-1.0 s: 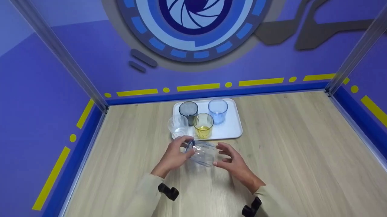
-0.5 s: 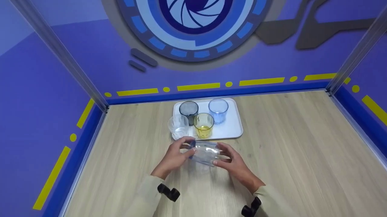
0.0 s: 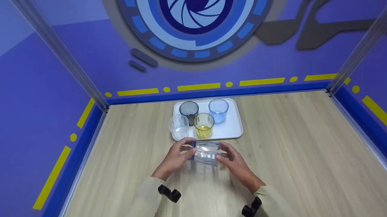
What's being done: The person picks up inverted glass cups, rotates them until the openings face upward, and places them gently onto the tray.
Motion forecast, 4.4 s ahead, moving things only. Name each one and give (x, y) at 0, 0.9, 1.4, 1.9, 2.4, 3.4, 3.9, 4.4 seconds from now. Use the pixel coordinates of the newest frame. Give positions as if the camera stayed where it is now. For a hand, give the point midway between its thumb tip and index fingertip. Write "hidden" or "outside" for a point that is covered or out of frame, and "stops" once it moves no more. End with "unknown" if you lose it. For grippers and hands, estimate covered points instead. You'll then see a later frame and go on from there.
pale blue clear glass cup: (207, 153) (211, 152) (213, 150) (216, 148) (219, 144) (224, 137) (225, 134) (228, 132)
left hand: (199, 146) (202, 147) (204, 146) (205, 145) (204, 145) (203, 149) (203, 151) (204, 153)
right hand: (218, 150) (223, 148) (225, 146) (228, 145) (230, 141) (231, 133) (228, 131) (230, 129)

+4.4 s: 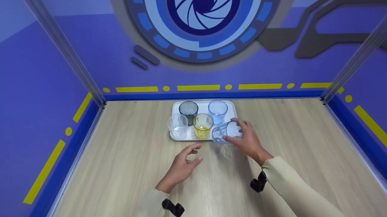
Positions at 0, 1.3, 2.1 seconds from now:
pale blue clear glass cup: (227, 133) (231, 128) (231, 125)
right hand: (229, 130) (232, 126) (232, 122)

